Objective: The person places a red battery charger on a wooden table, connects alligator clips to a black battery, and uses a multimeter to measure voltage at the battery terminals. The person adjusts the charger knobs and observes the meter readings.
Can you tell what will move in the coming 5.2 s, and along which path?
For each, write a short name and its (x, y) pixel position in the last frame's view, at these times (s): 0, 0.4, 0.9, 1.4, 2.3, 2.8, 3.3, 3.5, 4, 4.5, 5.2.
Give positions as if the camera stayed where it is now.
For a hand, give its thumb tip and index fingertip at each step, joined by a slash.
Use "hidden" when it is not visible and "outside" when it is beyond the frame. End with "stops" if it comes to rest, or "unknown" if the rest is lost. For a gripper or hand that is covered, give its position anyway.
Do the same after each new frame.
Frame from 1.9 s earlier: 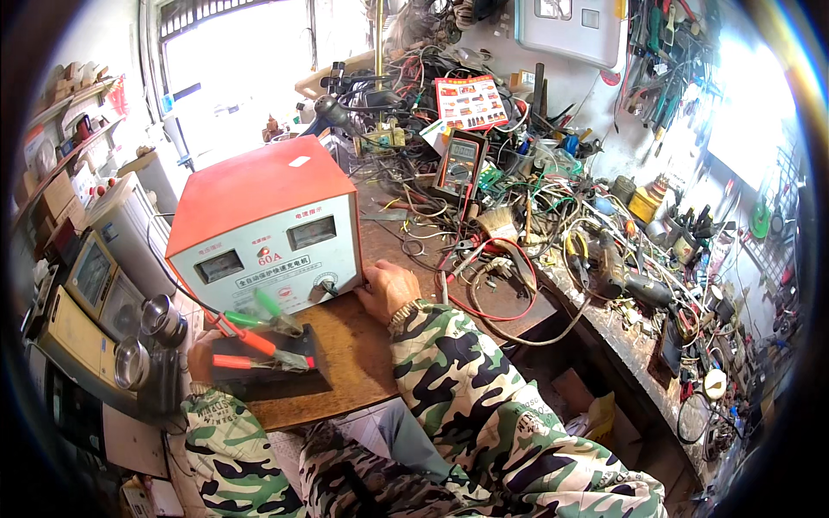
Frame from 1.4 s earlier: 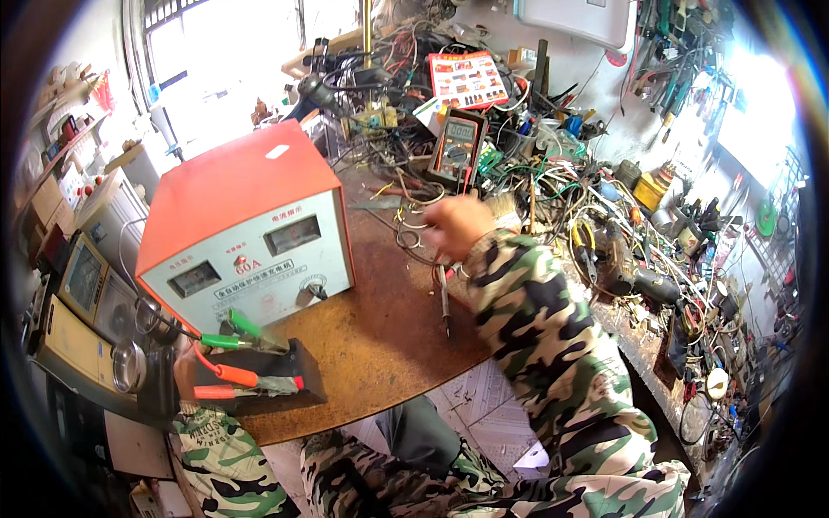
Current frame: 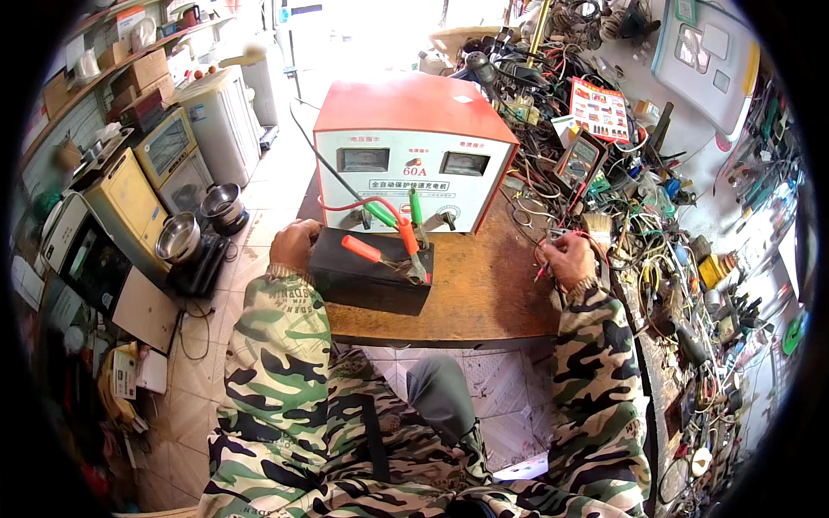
red alligator clip: (398, 251) (398, 251) (401, 259) (333, 241) (295, 291) (294, 305) stops
multimeter probe with red lead: (544, 264) (516, 285) (529, 300) (543, 296) (515, 298) (510, 312) (453, 359) (463, 357) (494, 372) (562, 329) (520, 214)
multimeter probe with black lead: (540, 253) (518, 253) (505, 264) (519, 265) (506, 263) (513, 271) (429, 340) (427, 343) (392, 351) (380, 260) (381, 235)
left hand: (317, 233)/(316, 229) (325, 222)/(311, 238) (392, 213)/(348, 239) (272, 201)/(273, 235) (276, 259)/(277, 255) (253, 282)/(249, 278) (423, 369)/(418, 342) (419, 370)/(420, 338) (375, 318)/(385, 323) (387, 269)/(377, 246) (386, 246)/(372, 229)
right hand: (541, 247)/(549, 250) (509, 256)/(514, 257) (484, 269)/(488, 270) (486, 271)/(490, 273) (492, 272)/(495, 273) (500, 276)/(505, 274) (418, 348)/(429, 335) (419, 351)/(432, 337) (435, 350)/(452, 345) (504, 281)/(506, 291) (478, 211)/(471, 218)

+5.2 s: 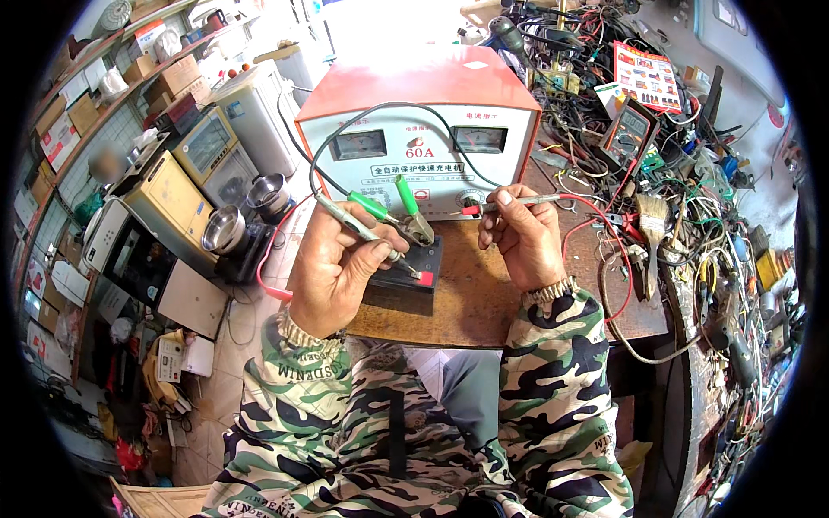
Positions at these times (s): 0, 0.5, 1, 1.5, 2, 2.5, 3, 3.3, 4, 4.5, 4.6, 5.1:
multimeter probe with red lead: (509, 205) (507, 211) (496, 235) (467, 274) (436, 321) (395, 354) (391, 322) (388, 301) (383, 249) (382, 241) (372, 249) (365, 252)
multimeter probe with black lead: (363, 231) (366, 230) (357, 226) (442, 225) (410, 257) (457, 313) (477, 347) (477, 362) (570, 279) (615, 271) (634, 228) (500, 230)
left hand: (384, 240)/(369, 221) (393, 243)/(385, 228) (385, 243)/(383, 221) (440, 254)/(443, 206) (437, 312)/(424, 274) (424, 361)/(432, 341) (419, 388)/(450, 369) (423, 399)/(451, 381) (363, 206)/(377, 198) (383, 220)/(392, 212) (375, 238)/(383, 233) (387, 254)/(392, 253)
right hand: (503, 195)/(497, 203) (502, 201)/(491, 211) (484, 237)/(473, 240) (449, 279)/(445, 286) (408, 354)/(418, 340) (418, 416)/(445, 384) (479, 374)/(492, 342) (483, 357)/(456, 318) (562, 261)/(559, 241) (603, 246)/(599, 226) (618, 203)/(602, 190) (476, 221)/(462, 224)

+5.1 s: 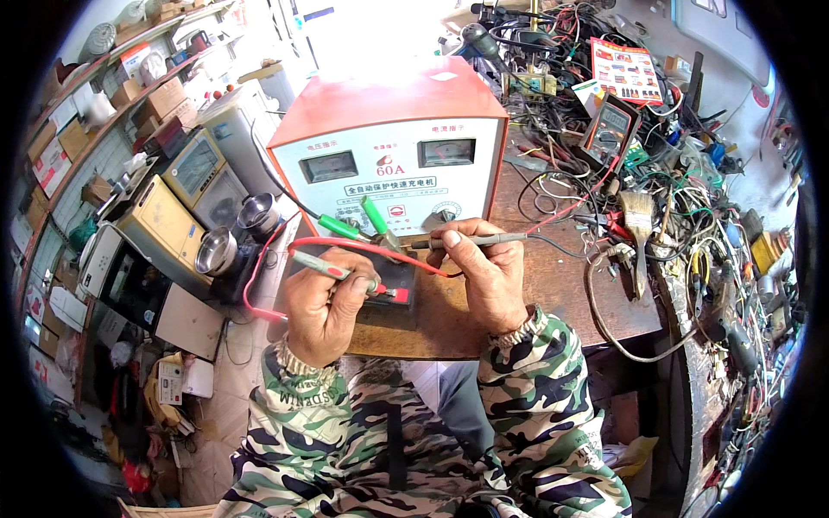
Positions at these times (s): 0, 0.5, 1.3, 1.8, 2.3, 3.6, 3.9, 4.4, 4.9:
multimeter probe with red lead: (339, 272) (317, 282) (311, 287) (310, 289) (302, 296) (363, 281) (373, 253) (488, 323) (489, 336)
multimeter probe with black lead: (473, 241) (467, 243) (463, 248) (460, 249) (448, 257) (473, 249) (486, 236) (557, 321) (595, 317)
left hand: (359, 273)/(366, 272) (342, 273)/(351, 275) (340, 278)/(346, 280) (341, 279)/(346, 280) (336, 285)/(339, 287) (379, 277)/(372, 277) (384, 268)/(376, 263) (471, 336)/(461, 319) (468, 369)/(449, 363)
right hand: (448, 233)/(435, 237) (432, 239)/(423, 244) (427, 244)/(416, 250) (426, 246)/(415, 250) (418, 253)/(407, 252) (450, 246)/(442, 246) (461, 237)/(448, 234) (532, 330)/(513, 315) (557, 342)/(535, 325)

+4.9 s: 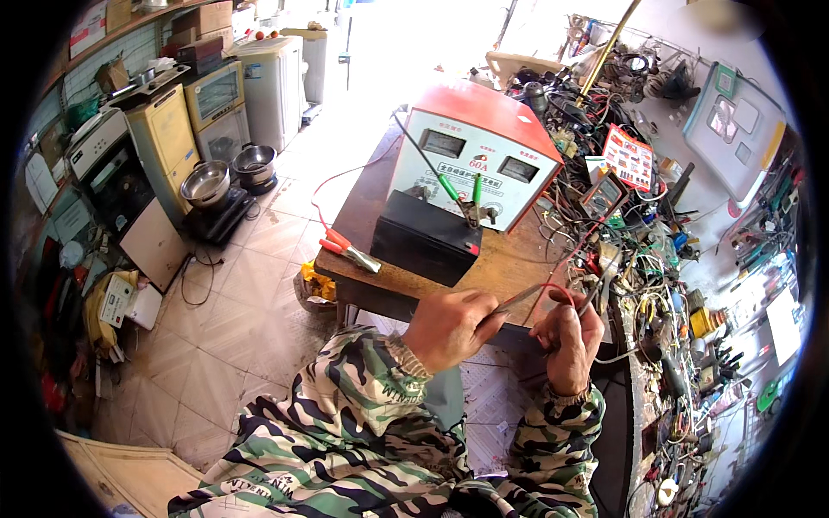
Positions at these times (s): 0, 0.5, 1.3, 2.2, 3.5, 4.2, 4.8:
red alligator clip: (348, 250) (348, 250) (344, 257) (335, 259) (371, 290) (318, 146) (430, 210)
multimeter probe with red lead: (508, 306) (522, 315) (584, 270) stops
multimeter probe with black lead: (586, 302) (591, 292) (606, 299) stops
left hand: (502, 319)/(488, 313) (472, 332)/(466, 318) (328, 228)/(315, 237) (326, 249)/(323, 241) (362, 283)/(364, 282) (281, 104)/(306, 123) (414, 173)/(405, 196)
right hand: (571, 303)/(552, 296) (578, 287)/(563, 285) (501, 281)/(499, 283) (502, 286)/(499, 285) (386, 321)/(394, 294) (467, 287)/(476, 273) (491, 286)/(494, 278)

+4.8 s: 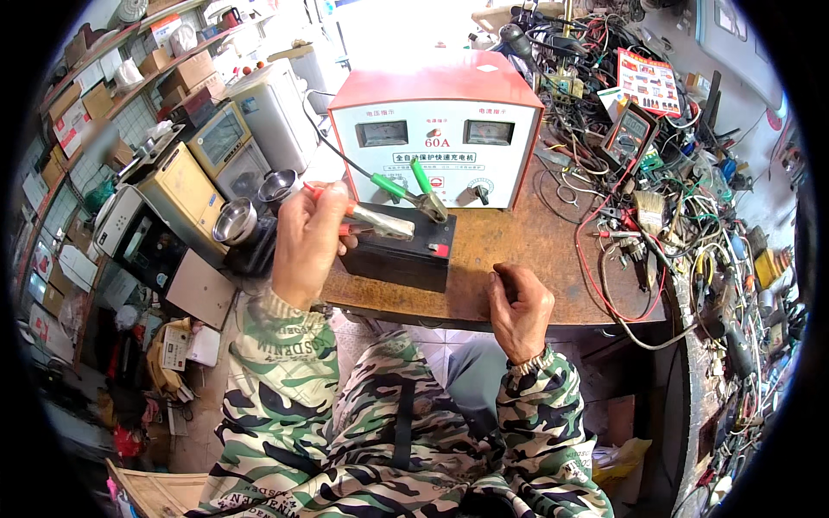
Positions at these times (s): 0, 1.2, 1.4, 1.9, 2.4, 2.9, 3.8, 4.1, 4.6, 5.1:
red and white battery charger: (435, 128) (435, 128) (435, 128) (435, 128) (435, 128) (435, 128) (435, 128) (438, 124) (444, 121) (447, 102)
red alligator clip: (369, 219) (422, 226) (419, 225) (418, 224) (414, 223) (406, 213) stops
left hand: (341, 183)/(351, 207) (397, 183)/(396, 167) (394, 184)/(393, 174) (404, 185)/(399, 184) (404, 188)/(393, 192) (280, 209)/(295, 216) (347, 269)/(352, 232) (366, 214)/(360, 205) (374, 202)/(367, 194) (384, 170)/(376, 172)
right hand: (498, 279)/(501, 269) (498, 285)/(500, 273) (497, 285)/(499, 272) (498, 284)/(501, 274) (499, 284)/(502, 273) (499, 285)/(501, 275) (511, 272)/(519, 256) (514, 210)/(522, 195) (512, 202)/(514, 191) (513, 173)/(516, 166)

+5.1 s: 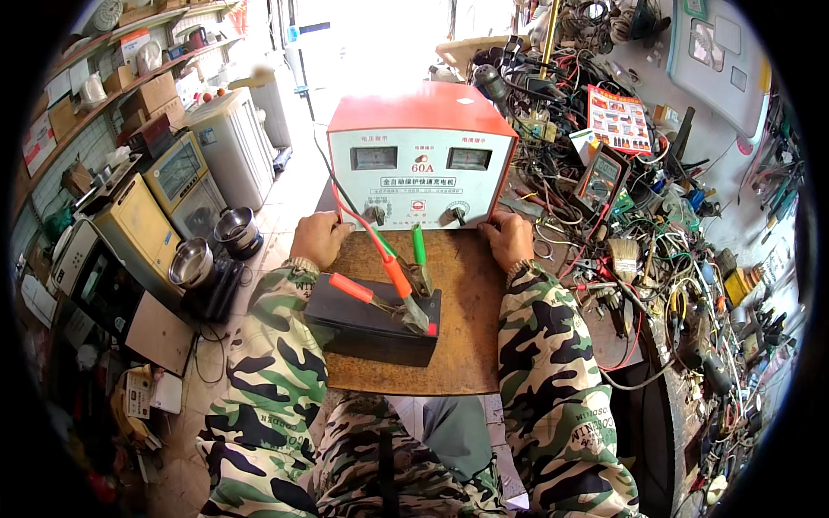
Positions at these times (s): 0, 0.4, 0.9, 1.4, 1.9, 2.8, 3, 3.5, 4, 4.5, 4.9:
black battery: (373, 320) (373, 320) (368, 319) (371, 276) (370, 244) (383, 241) (383, 239) (377, 257) (323, 247) (331, 248) (317, 245)
left hand: (349, 227)/(340, 227) (347, 232)/(340, 231) (346, 363)/(322, 269) (358, 314)/(326, 243) (360, 277)/(333, 226) (369, 267)/(333, 225) (367, 264)/(330, 222) (349, 274)/(325, 248) (305, 240)/(307, 229) (349, 280)/(312, 218) (332, 277)/(310, 217)
right hand: (484, 227)/(487, 219) (484, 227)/(488, 223) (484, 227)/(488, 223) (483, 230)/(486, 225) (483, 232)/(487, 228) (431, 277)/(438, 225) (429, 275)/(439, 223) (404, 300)/(426, 253) (329, 293)/(364, 256) (490, 204)/(504, 197) (494, 208)/(493, 199)

